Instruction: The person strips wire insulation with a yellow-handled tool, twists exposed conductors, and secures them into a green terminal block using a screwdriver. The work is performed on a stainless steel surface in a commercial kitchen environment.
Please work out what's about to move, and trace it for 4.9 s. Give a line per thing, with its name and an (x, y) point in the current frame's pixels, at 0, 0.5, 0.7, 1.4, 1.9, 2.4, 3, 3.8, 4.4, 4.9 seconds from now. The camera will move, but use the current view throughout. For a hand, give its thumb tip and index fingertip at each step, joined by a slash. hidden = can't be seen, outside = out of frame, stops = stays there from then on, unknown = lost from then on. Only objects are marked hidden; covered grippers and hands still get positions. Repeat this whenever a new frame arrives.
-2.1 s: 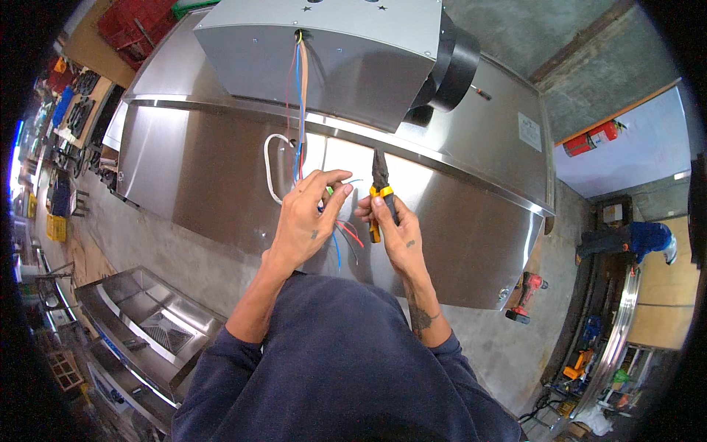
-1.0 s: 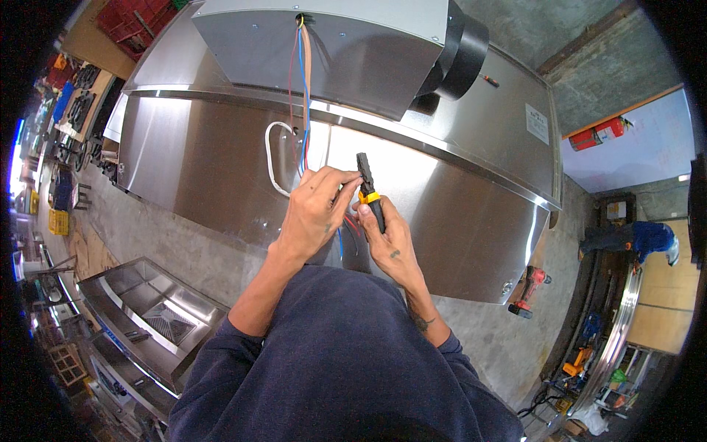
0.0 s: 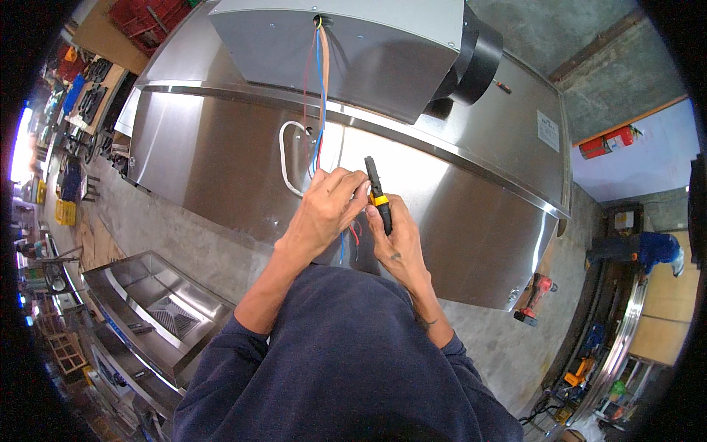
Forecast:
yellow and black pliers: (379, 197) (378, 193) (375, 196) (378, 184) (383, 181) (377, 186) (379, 191) (486, 149) (515, 156) (515, 156)
bundle of coloured wires: (316, 168) (319, 169) (323, 163) (331, 157) (333, 143) (329, 150) (332, 156) (335, 142) (402, 135) (443, 135)
left hand: (366, 191)/(364, 180) (372, 204)/(357, 184) (373, 206)/(347, 190) (372, 184)/(336, 199) (372, 178)/(356, 172) (363, 175)/(362, 162) (380, 205)/(349, 192) (360, 147)/(340, 166) (399, 89)/(415, 107) (434, 80)/(449, 99)
right hand: (370, 207)/(378, 208) (369, 209)/(376, 203) (367, 219)/(370, 211) (369, 206)/(370, 198) (373, 200)/(372, 196) (371, 204)/(365, 199) (370, 210)/(375, 200) (474, 156)/(473, 162) (472, 174)/(472, 161) (467, 214)/(489, 200)

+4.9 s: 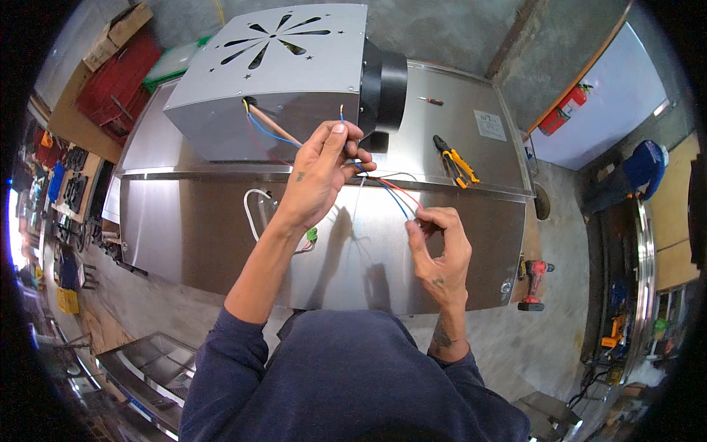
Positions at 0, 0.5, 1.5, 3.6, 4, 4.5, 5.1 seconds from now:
bundle of coloured wires: (360, 169) (350, 179) (341, 184) (313, 225) (311, 221) stops
left hand: (338, 127)/(357, 137) (347, 142)/(365, 148) (324, 153)/(345, 156) (285, 214)/(303, 212) (283, 205)/(301, 204) (275, 207)/(292, 206) (281, 208)/(301, 210)
right hand: (406, 229)/(421, 210) (407, 225)/(411, 212) (358, 264)/(383, 232) (355, 275)/(351, 261) (351, 273)/(346, 263) (359, 252)/(357, 230) (346, 242)/(336, 241)

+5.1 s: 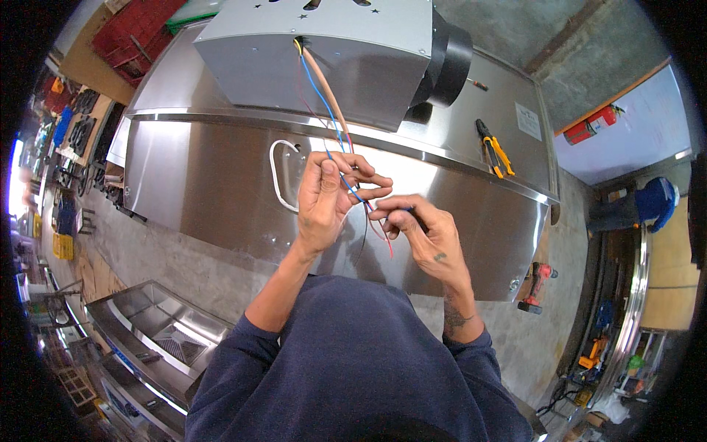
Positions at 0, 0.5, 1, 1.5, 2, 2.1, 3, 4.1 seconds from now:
left hand: (326, 164)/(347, 169) (336, 172)/(355, 174) (352, 176)/(358, 156) (361, 180)/(364, 170) (365, 178)/(367, 176) (364, 178)/(367, 176) (375, 187)/(375, 179) (377, 187)/(371, 176)
right hand: (392, 212)/(379, 209) (369, 216)/(367, 202) (385, 184)/(384, 175) (373, 189)/(375, 177) (372, 190)/(373, 183) (370, 191)/(371, 184) (383, 186)/(387, 177) (386, 182)/(383, 175)

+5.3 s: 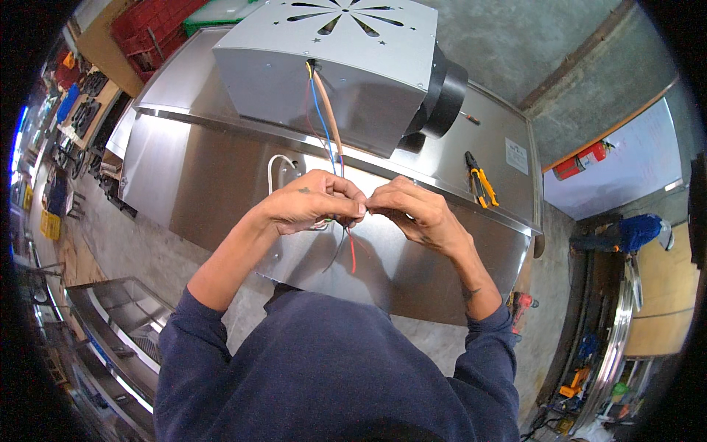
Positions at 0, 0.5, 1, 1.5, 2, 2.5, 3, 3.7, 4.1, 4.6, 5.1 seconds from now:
bundle of coloured wires: (345, 199) (345, 205) (341, 200) (365, 183) stops
left hand: (361, 210)/(364, 209) (369, 217)/(362, 205) (361, 208)/(359, 201) (382, 209)/(381, 204) (394, 221)/(391, 211) (387, 215)/(389, 212) (394, 215)/(390, 207) (389, 212)/(386, 202) (388, 213)/(387, 204) (389, 208)/(389, 203) (391, 219)/(390, 209)
right hand: (380, 217)/(371, 203) (377, 207)/(376, 213) (382, 209)/(386, 191) (403, 208)/(395, 198) (399, 211)/(405, 215) (406, 214)/(397, 203) (405, 200)/(409, 209) (399, 197)/(403, 208) (400, 193)/(406, 203) (408, 211)/(403, 203) (408, 198)/(411, 213)

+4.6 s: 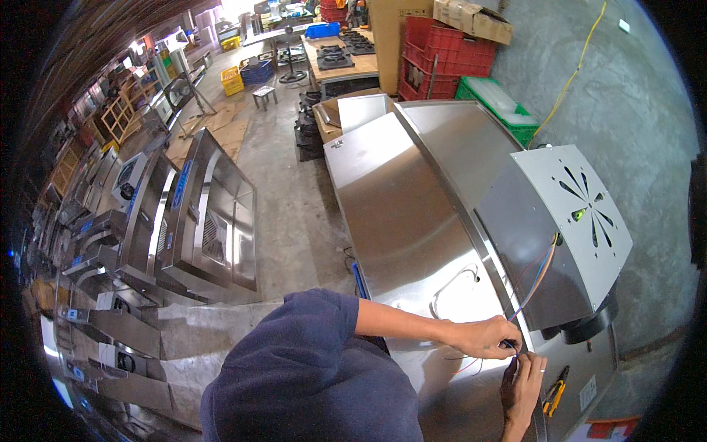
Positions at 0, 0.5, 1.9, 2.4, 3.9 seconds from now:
yellow and black pliers: (556, 391) (556, 391) (567, 378) stops
bundle of coloured wires: (509, 324) (511, 323) (498, 315) (491, 305) (490, 296)
green terminal block: hidden hidden (493, 332) (478, 325) (517, 341)
left hand: (513, 354)/(514, 351) (506, 362)/(513, 355) (500, 299)/(502, 296) (500, 272)/(505, 268) (478, 330)/(487, 324)
right hand: (517, 366)/(521, 358) (526, 358)/(516, 368) (561, 383)/(560, 382) (452, 318)/(467, 321) (475, 338)/(492, 332)

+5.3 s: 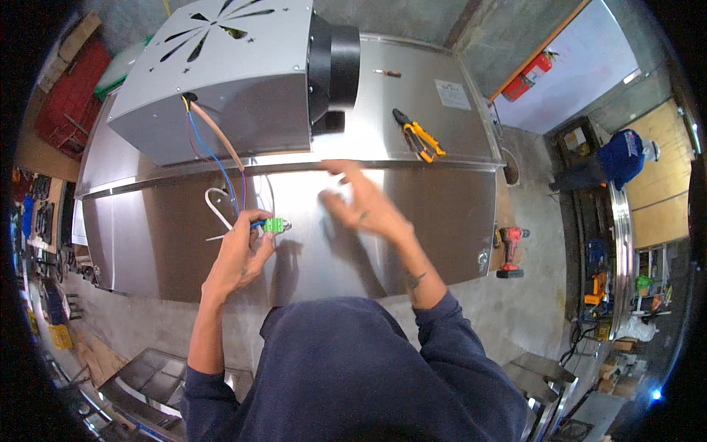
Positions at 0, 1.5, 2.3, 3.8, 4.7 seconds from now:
bundle of coloured wires: (237, 200) (271, 196) (247, 205) (260, 205) (272, 197)
green terminal block: (275, 225) (251, 243) (250, 229) (253, 261) (251, 258)
small screwdriver: (389, 73) (369, 170) (289, 217) (312, 217) (302, 227)
left hand: (269, 238)/(264, 220) (298, 234)/(291, 212) (276, 237)/(270, 214) (299, 234)/(296, 217) (299, 241)/(296, 220)
right hand: (329, 190)/(325, 162) (377, 168)/(372, 157) (293, 220)/(290, 205) (327, 212)/(321, 198) (327, 219)/(330, 217)

